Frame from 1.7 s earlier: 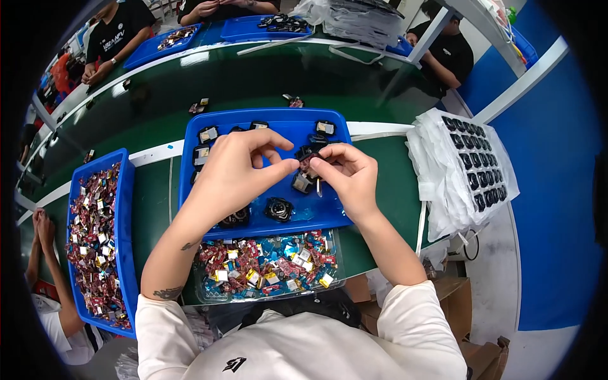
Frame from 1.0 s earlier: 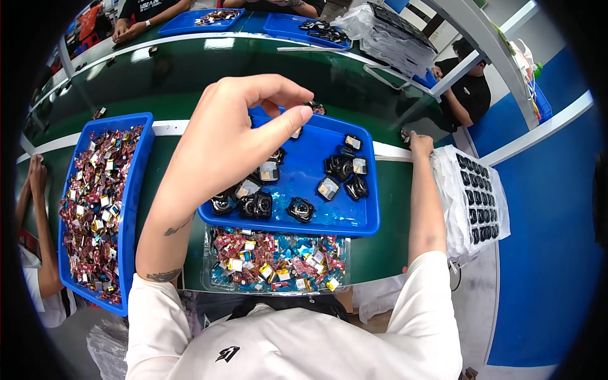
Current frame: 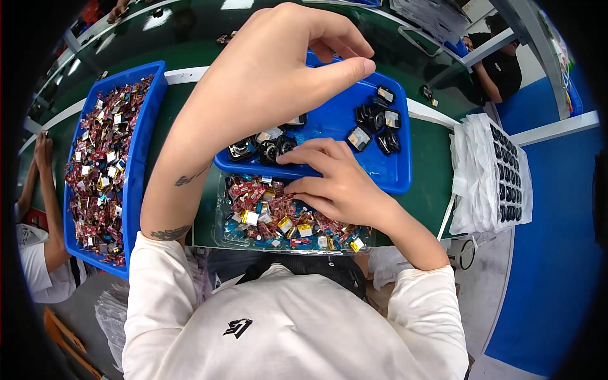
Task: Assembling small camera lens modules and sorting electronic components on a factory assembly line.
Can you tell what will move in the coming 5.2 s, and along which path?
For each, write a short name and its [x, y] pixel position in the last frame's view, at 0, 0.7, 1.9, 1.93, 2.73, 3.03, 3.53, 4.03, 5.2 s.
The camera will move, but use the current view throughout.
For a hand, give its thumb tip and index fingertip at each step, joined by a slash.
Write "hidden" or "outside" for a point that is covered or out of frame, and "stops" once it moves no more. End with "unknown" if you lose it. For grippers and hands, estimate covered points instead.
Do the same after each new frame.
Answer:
red circuit board with battery: hidden [350, 149] [338, 109] [335, 109] [334, 113] [332, 94] [332, 93] [337, 93] hidden
black square casing: [327, 159] [327, 159] [327, 159] [327, 159] [327, 159] [327, 159] [327, 158] [322, 143] [364, 120]
left hand: [370, 67]/[364, 53] [350, 134]/[354, 128] [350, 119]/[345, 113] [348, 119]/[343, 114] [354, 126]/[345, 121] [354, 109]/[343, 105] [358, 105]/[341, 101] [361, 104]/[346, 99] unknown
right hand: [307, 191]/[292, 184] [354, 148]/[354, 132] [361, 127]/[358, 110] [360, 127]/[359, 110] [370, 133]/[363, 131] [359, 122]/[356, 117] [351, 156]/[329, 143] [335, 153]/[330, 132] [369, 109]/[357, 104]

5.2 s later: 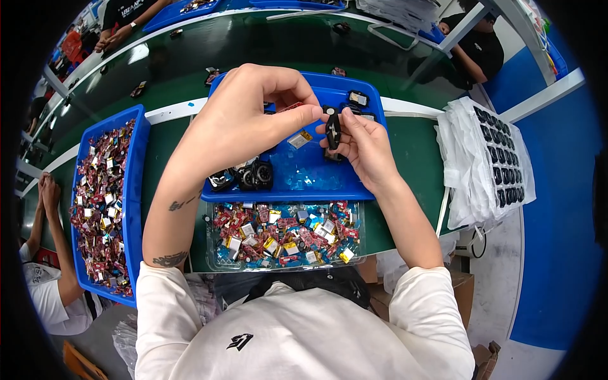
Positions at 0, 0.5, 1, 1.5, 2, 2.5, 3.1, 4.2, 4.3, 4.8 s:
red circuit board with battery: hidden [298, 122] [306, 125] [304, 125] [304, 125] [313, 127] [332, 124] [334, 114] [323, 99] [315, 127]
black square casing: [333, 131] [327, 130] [324, 134] [325, 134] [323, 135] [330, 134] [340, 127] [338, 120] [325, 104] [321, 122]
right hand: [338, 118]/[326, 116] [331, 129]/[325, 113] [322, 135]/[317, 114] [341, 120]/[319, 114] [323, 136]/[318, 115] [331, 129]/[324, 116] [342, 121]/[339, 111] [366, 118]/[348, 112] [364, 126]/[352, 105] [339, 130]/[327, 116]

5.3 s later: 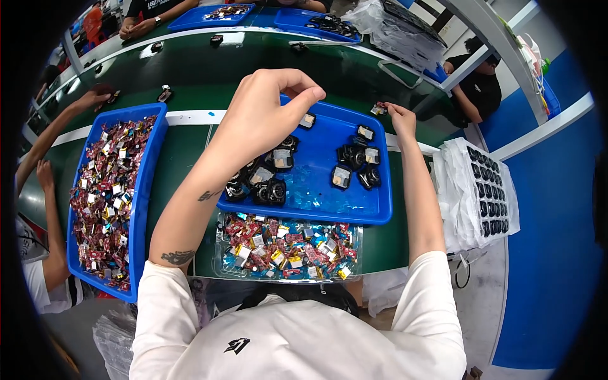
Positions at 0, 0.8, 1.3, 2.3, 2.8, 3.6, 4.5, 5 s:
red circuit board with battery: [380, 107] [368, 112] stops
red circuit board with battery: hidden [295, 240] [338, 185] [343, 178] [339, 172] [312, 197] [350, 169] [353, 167]
left hand: [321, 93]/[315, 89] [347, 113]/[326, 119] [334, 161]/[320, 159] [333, 176]/[325, 166] [334, 174]/[330, 169] [329, 164]/[325, 155] [346, 172]/[334, 170] [349, 170]/[339, 168]
right hand: [390, 104]/[387, 101] [304, 242]/[304, 231] [342, 190]/[345, 181] [346, 186]/[350, 179] [346, 189]/[349, 169] [325, 203]/[331, 194] [347, 183]/[354, 180] [367, 175]/[379, 168]

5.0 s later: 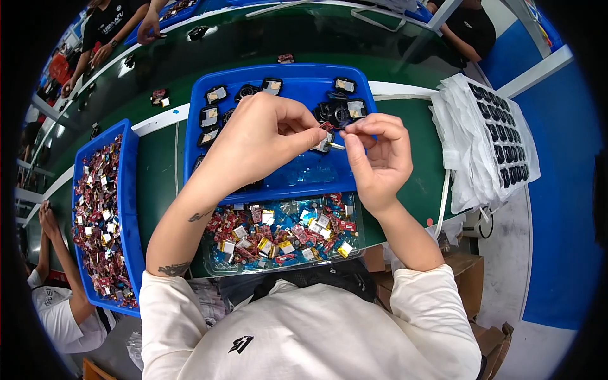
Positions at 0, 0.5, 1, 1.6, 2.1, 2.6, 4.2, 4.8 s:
red circuit board with battery: [327, 130] [320, 136] [296, 130] [274, 111] [295, 132] [306, 133] [332, 129] [337, 125]
black square casing: [323, 142] [323, 142] [323, 142] [328, 142] [326, 137] [332, 135] [340, 131] [342, 126]
left hand: [322, 135]/[312, 135] [317, 143]/[311, 136] [322, 140]/[315, 141] [312, 111]/[302, 115] [314, 127]/[305, 130] [314, 128]/[309, 128] [320, 132]/[312, 129] [325, 131]/[309, 129]
right hand: [347, 136]/[360, 126] [339, 131]/[335, 121] [347, 135]/[342, 134] [336, 145]/[323, 126] [331, 135]/[328, 114] [334, 133]/[329, 113] [345, 123]/[338, 112] [338, 131]/[340, 116]

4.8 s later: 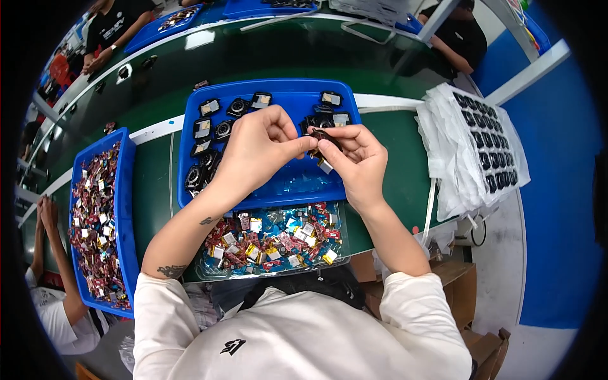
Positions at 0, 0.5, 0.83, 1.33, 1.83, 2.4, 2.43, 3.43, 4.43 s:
red circuit board with battery: [318, 141] [313, 77] [333, 73] [303, 81] stops
black square casing: [325, 142] [320, 82] [338, 75] [302, 82] stops
red circuit board with battery: hidden hidden hidden [216, 232] [270, 219] [272, 215] [273, 214] [270, 214] [268, 222]
left hand: [310, 146]/[296, 144] [204, 180]/[207, 190] [193, 219]/[195, 222] [209, 239]/[201, 233] [266, 227]/[253, 201] [267, 226]/[247, 184] [268, 225]/[246, 182] [270, 216]/[269, 210] [276, 231]/[272, 225]
right hand: [322, 146]/[325, 132] [324, 74]/[323, 72] [341, 69]/[346, 71] [291, 195]/[268, 193] [281, 216]/[280, 208] [281, 216]/[284, 207] [282, 215]/[284, 205] [286, 227]/[281, 200] [286, 218]/[283, 208]

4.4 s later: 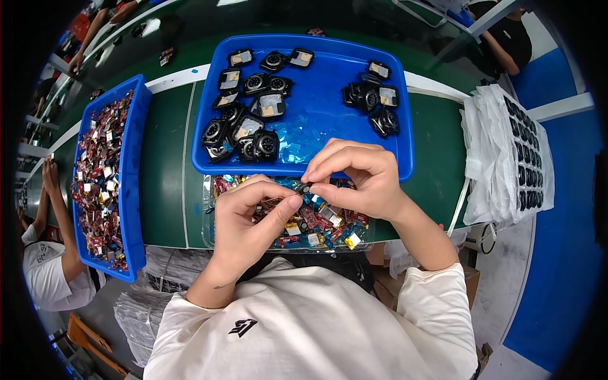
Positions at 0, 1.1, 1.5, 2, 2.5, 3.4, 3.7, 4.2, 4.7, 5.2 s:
red circuit board with battery: [293, 193] [238, 192] [249, 193] [255, 187] [256, 184] [241, 184] [261, 176] [268, 171] [271, 175] [299, 163]
black square casing: hidden hidden hidden hidden hidden [310, 99] [294, 157] [298, 160] [299, 157] [313, 156]
small pile of black casings: [373, 97] [373, 97] [373, 97] [354, 127] [356, 115] stops
bunch of black casings: [263, 82] [263, 82] [263, 82] [263, 82] [258, 88] [296, 105] stops
left hand: [300, 204]/[297, 196] [252, 191]/[252, 190] [262, 190]/[262, 191] [272, 185]/[275, 186] [279, 181]/[282, 183] [268, 171]/[268, 169] [283, 165]/[282, 160] [288, 160]/[286, 158] [292, 163]/[288, 157] [294, 179]/[290, 174]
right hand: [315, 191]/[314, 179] [313, 192]/[289, 162] [319, 169]/[304, 138] [346, 96]/[348, 88] [248, 106]/[248, 85] [308, 103]/[307, 91] [299, 164]/[286, 143] [299, 167]/[286, 147] [304, 158]/[293, 143] [312, 150]/[310, 139]

